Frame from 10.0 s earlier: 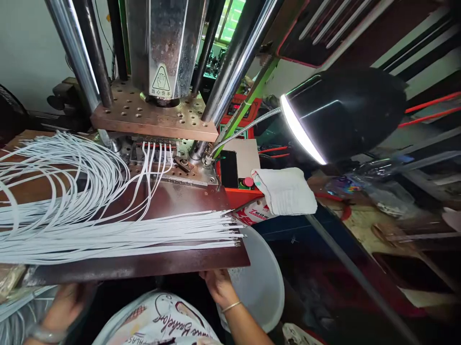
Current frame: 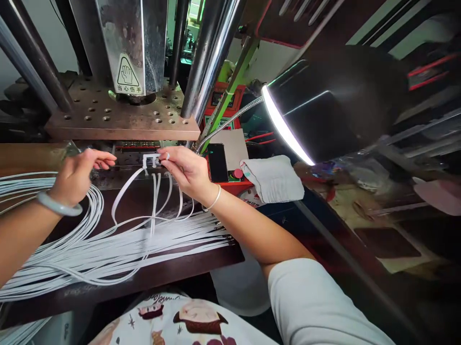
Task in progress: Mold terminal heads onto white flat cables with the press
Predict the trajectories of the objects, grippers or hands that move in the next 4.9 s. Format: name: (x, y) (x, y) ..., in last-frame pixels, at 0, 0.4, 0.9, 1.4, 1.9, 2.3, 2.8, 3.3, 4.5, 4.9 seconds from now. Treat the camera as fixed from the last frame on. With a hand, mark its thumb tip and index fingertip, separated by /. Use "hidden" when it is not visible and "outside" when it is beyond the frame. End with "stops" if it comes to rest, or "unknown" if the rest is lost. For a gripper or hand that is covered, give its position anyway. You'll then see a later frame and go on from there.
long bundle of white flat cables with bare metal tips: (119, 251) (119, 251) (119, 251) (119, 251) (119, 251) (138, 246) (154, 238) (148, 238) (128, 246) (128, 246)
small bunch of white flat cables: (153, 201) (112, 206) (144, 178) (20, 174) (46, 190) hidden hidden hidden hidden hidden
small bunch of white flat cables: hidden hidden hidden hidden hidden hidden hidden (147, 217) (166, 206) (151, 216)
slotted metal jig bar: (140, 161) (172, 175) (172, 175) (162, 180) stops
slotted metal jig bar: hidden (179, 210) (179, 210) (179, 210) (164, 211) (171, 189) stops
white plastic sprue: (151, 158) (343, 235) hidden hidden hidden hidden hidden hidden hidden hidden
left hand: (103, 149)/(124, 157) (130, 177)/(134, 186) (151, 150)/(167, 166) outside/(0, 158) (112, 248)/(126, 233) (158, 247)/(161, 217) (153, 232)/(132, 233) (149, 234)/(136, 232) (188, 219)/(167, 217) (168, 197)/(172, 181)
right hand: (155, 158)/(152, 162) (305, 199)/(251, 217) (209, 185)/(204, 185) (197, 178)/(193, 176) (177, 207)/(178, 206) (188, 230)/(185, 203) (218, 244)/(214, 229) (218, 242)/(216, 231) (221, 240)/(216, 233) (185, 197)/(179, 197)

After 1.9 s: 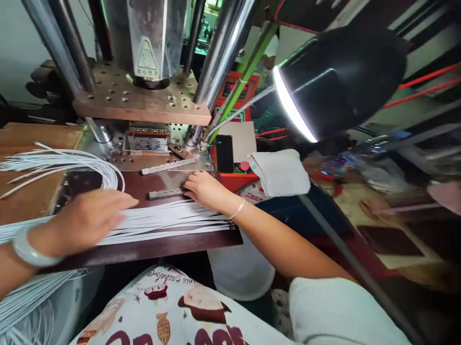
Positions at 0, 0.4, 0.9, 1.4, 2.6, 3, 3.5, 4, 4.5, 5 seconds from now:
long bundle of white flat cables with bare metal tips: (137, 223) (146, 218) (161, 214) (158, 214) (150, 221) stops
small bunch of white flat cables: hidden hidden hidden (155, 197) (174, 186) (159, 196) (144, 183) (125, 166) (133, 185) (165, 219)
slotted metal jig bar: (171, 193) (179, 172) stops
left hand: (126, 217)/(137, 207) (165, 223)/(167, 199) (161, 210)/(141, 210) (157, 211)/(145, 210) (194, 199)/(174, 197) (177, 177)/(181, 164) unknown
right hand: (184, 192)/(184, 191) (193, 211)/(191, 187) (220, 224)/(218, 210) (220, 223)/(219, 212) (223, 220)/(219, 213) (192, 181)/(185, 182) (177, 178)/(174, 174) (170, 183)/(169, 169) (166, 179)/(167, 186) (181, 191)/(176, 193)

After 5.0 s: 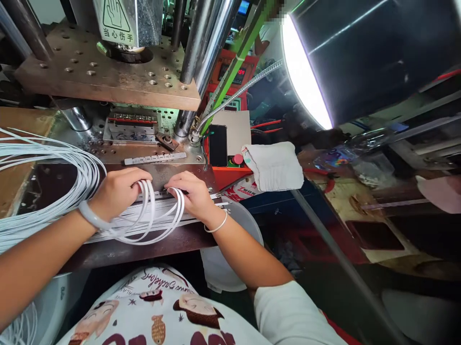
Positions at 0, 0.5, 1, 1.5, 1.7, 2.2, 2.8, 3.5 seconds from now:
small bunch of white flat cables: (148, 218) (149, 229) (152, 231) (145, 230) (143, 232) (141, 236) stops
left hand: (141, 181)/(151, 183) (142, 186)/(151, 191) (145, 195)/(154, 199) (134, 180)/(142, 185) (137, 185)/(142, 188) (139, 195)/(144, 202) (126, 181)/(134, 185) (124, 196)/(136, 201)
right hand: (166, 187)/(161, 189) (159, 193)/(154, 195) (166, 190)/(164, 193) (170, 191)/(162, 195) (168, 193)/(161, 197) (194, 191)/(195, 196) (177, 188)/(173, 192) (178, 189)/(171, 194)

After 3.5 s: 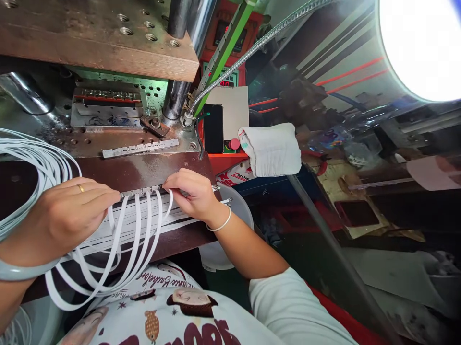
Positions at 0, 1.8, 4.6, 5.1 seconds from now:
small bunch of white flat cables: (130, 249) (84, 158) (94, 171) (94, 171)
slotted metal jig bar: (140, 192) (110, 116) hidden hidden
left hand: (102, 203)/(120, 206) (86, 161)/(78, 168) unknown
right hand: (170, 187)/(162, 193) (152, 120)/(145, 112) (167, 165)/(161, 160) (177, 205)/(170, 201)

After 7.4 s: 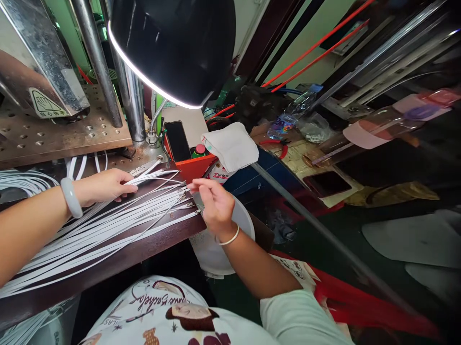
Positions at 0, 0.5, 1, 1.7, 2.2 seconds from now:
small bunch of white flat cables: (122, 187) (112, 200) (93, 197) (56, 193) (86, 202)
slotted metal jig bar: (143, 168) (143, 168) (124, 201) (123, 208) (123, 208)
left hand: (148, 195)/(127, 198) (123, 179)/(130, 170) unknown
right hand: (196, 194)/(187, 191) (142, 175)/(138, 178) (141, 194)/(135, 192) (119, 176)/(120, 181) (140, 181)/(137, 186)

